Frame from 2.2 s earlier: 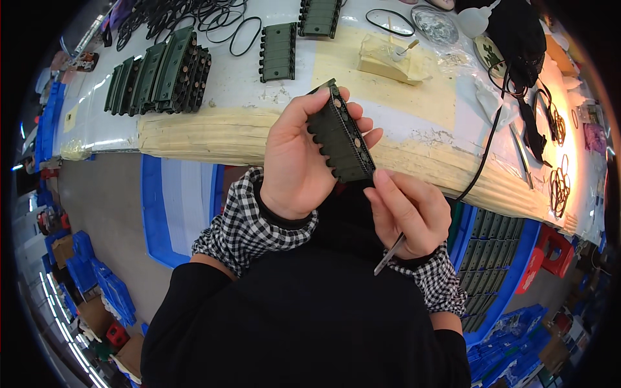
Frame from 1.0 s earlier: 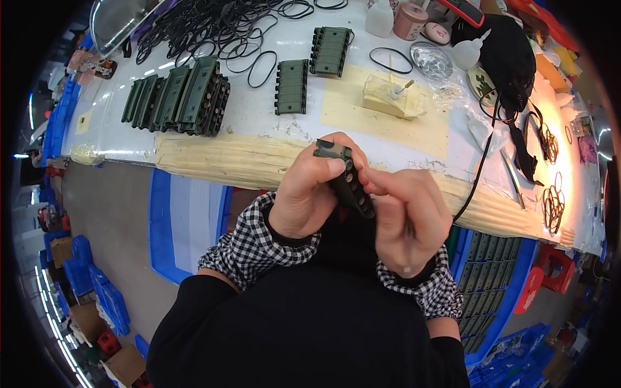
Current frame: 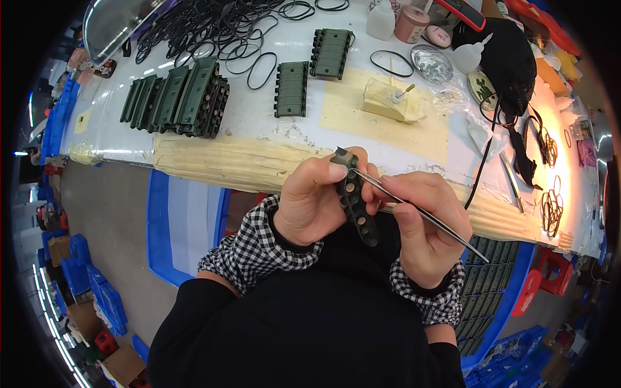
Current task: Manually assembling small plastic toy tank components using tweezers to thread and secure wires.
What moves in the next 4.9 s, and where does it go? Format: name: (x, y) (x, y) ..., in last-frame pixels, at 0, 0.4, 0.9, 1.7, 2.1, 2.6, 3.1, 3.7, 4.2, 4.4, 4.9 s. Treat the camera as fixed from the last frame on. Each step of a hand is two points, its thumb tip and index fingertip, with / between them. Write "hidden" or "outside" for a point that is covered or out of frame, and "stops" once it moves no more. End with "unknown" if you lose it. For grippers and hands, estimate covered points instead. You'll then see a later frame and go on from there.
green toy tank chassis: (354, 197) (354, 198) (353, 198) (354, 205) (353, 203) (360, 161) (365, 166) (364, 168) (363, 168) (362, 168) (354, 158)
metal tweezers: (419, 212) (416, 220) (420, 206) (424, 197) (455, 201) (440, 118) (443, 140) (441, 142) (443, 143) (442, 142) (434, 123)
thin glue applicator needle: (406, 91) (406, 91) (406, 91) (406, 91) (406, 91) (405, 92) (390, 118) (388, 120) (390, 120) (390, 120) (405, 93)
left hand: (332, 162)/(357, 174) (335, 166)/(358, 174) (332, 163)/(358, 175) (335, 163)/(368, 182) (343, 166)/(365, 185) (339, 123)/(360, 136) (343, 126)/(375, 138) (342, 125)/(382, 139) (343, 126)/(374, 137) (342, 127)/(370, 136) (334, 123)/(354, 135)
right hand: (386, 205)/(389, 183) (383, 206)/(384, 190) (397, 200)/(389, 178) (400, 202)/(391, 178) (425, 198)/(415, 179) (415, 94)/(422, 87) (430, 106)/(411, 115) (426, 108)/(409, 116) (427, 109)/(413, 116) (428, 108)/(412, 117) (421, 91)/(425, 90)

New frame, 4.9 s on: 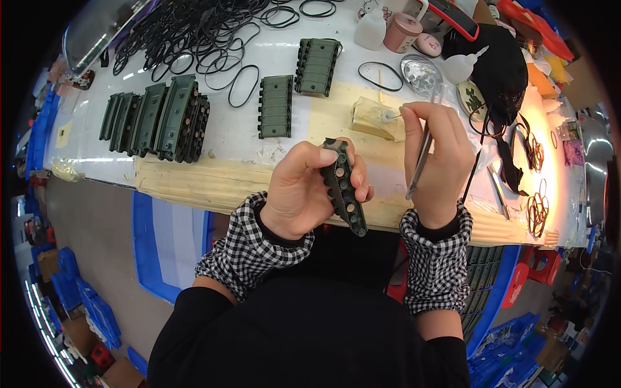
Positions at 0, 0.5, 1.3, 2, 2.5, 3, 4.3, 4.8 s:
green toy tank chassis: (343, 186) (348, 192) (331, 166) (345, 172) (339, 170) (335, 165) (331, 183) (331, 191)
metal tweezers: (424, 145) (430, 171) (453, 172) (438, 188) (463, 177) (417, 145) (401, 198) (401, 204)
thin glue applicator needle: (396, 116) (378, 154) (411, 126) (388, 174) (414, 145) (392, 117) (401, 116) (401, 116)
left hand: (322, 151)/(342, 161) (328, 152)/(354, 159) (351, 179)/(341, 160) (358, 188)/(347, 158) (352, 190)/(350, 159) (349, 183)/(346, 154) (348, 194)/(341, 172) (345, 198)/(337, 179)
right hand: (412, 111)/(416, 111) (417, 139)/(400, 140) (432, 124)/(437, 127) (398, 163)/(410, 165) (441, 134)/(438, 137) (402, 113)/(409, 109) (362, 191)/(365, 175) (362, 201)/(366, 187)

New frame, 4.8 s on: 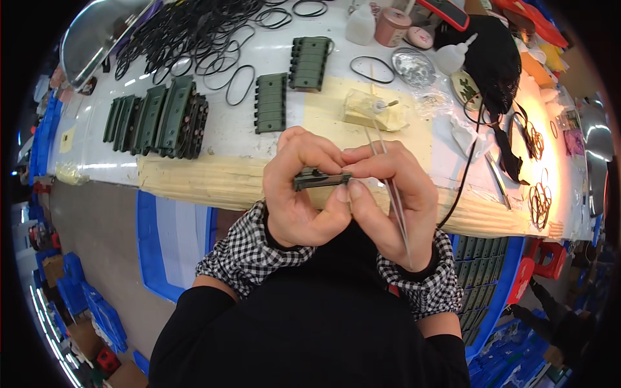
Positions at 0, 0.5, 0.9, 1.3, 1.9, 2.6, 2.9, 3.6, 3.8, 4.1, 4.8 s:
green toy tank chassis: (322, 179) (356, 183) (354, 205) (352, 204) (379, 205) (353, 212) (350, 213) (353, 211) (354, 212) (340, 197) (337, 225)
metal tweezers: (392, 189) (523, 153) (551, 145) (564, 141) (519, 187) (470, 190) (467, 190) (446, 215) (437, 217) (440, 225) (426, 222)
black rubber track loop: hidden hidden hidden hidden (463, 180) (410, 193) (407, 193) (398, 180) (392, 184) (389, 181) (377, 214)
left hand: (337, 187)/(328, 167) (343, 194)/(363, 151) (345, 212)/(364, 172) (345, 210)/(365, 172) (375, 211)/(411, 166) (337, 210)/(388, 166) (340, 210)/(385, 163) (348, 209)/(388, 159) (350, 210)/(389, 157) (325, 193)/(373, 139) (320, 218)/(381, 175)
right hand: (353, 188)/(355, 173) (556, 180)/(548, 170) (538, 146)/(543, 153) (553, 139)/(557, 143) (489, 165)/(478, 152) (433, 181)/(416, 176) (430, 181)/(412, 177) (412, 193)/(408, 186) (394, 208)/(391, 198) (402, 214)/(405, 204) (388, 196)/(391, 185)

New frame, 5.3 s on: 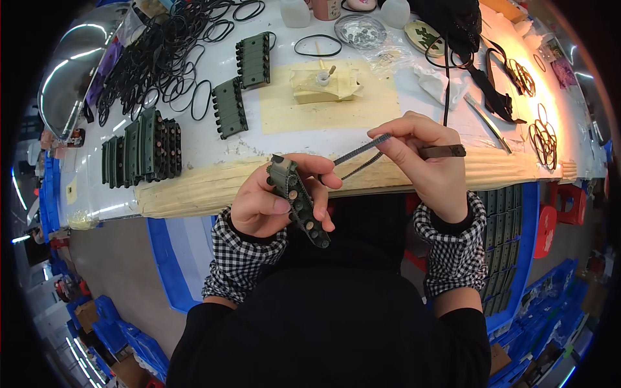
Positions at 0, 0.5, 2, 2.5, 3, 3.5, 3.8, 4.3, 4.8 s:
green toy tank chassis: (298, 201) (294, 193) (291, 160) (291, 158) (292, 163) (298, 189) (297, 192) (289, 188) (298, 190)
metal tweezers: (432, 152) (430, 158) (343, 116) (333, 131) (354, 145) (358, 147) (365, 153) (354, 185) (370, 172)
black rubber track loop: (355, 159) (353, 168) (286, 128) (293, 118) (297, 134) (316, 178) (314, 181) (306, 180) (315, 184)
left hand: (274, 210)/(325, 162) (280, 204)/(324, 159) (317, 180)/(271, 124) (314, 171)/(270, 124) (294, 171)/(280, 123) (272, 157)/(312, 141) (286, 158)/(315, 149) (279, 154)/(309, 148) (290, 155)/(312, 143)
right hand: (378, 142)/(374, 133) (380, 175)/(379, 171) (296, 135)/(303, 135) (304, 152)/(312, 145) (293, 133)/(296, 111) (300, 145)/(297, 137) (308, 147)/(299, 137) (307, 149)/(296, 139) (315, 149)/(303, 139)

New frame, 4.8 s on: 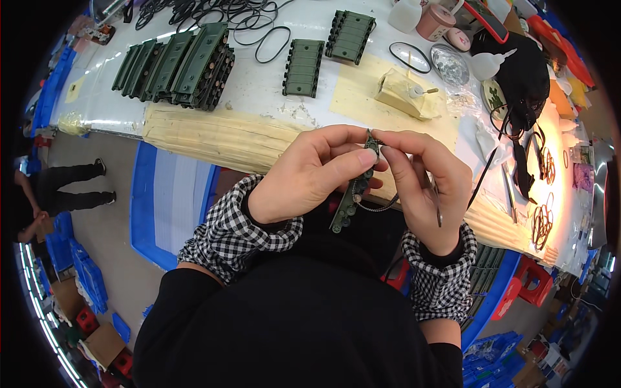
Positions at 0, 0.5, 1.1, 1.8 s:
green toy tank chassis: (356, 182) (359, 181) (361, 187) (364, 198)
metal tweezers: (435, 197) (417, 216) (440, 205) (415, 228)
black rubber track loop: (376, 184) (377, 184) (383, 191) (381, 198)
left hand: (369, 147)/(383, 143) (368, 147)/(380, 142) (372, 166)/(381, 149) (380, 171)/(387, 162)
right hand: (391, 152)/(387, 138) (391, 154)/(388, 139) (396, 159)/(396, 146) (392, 169)/(396, 160)

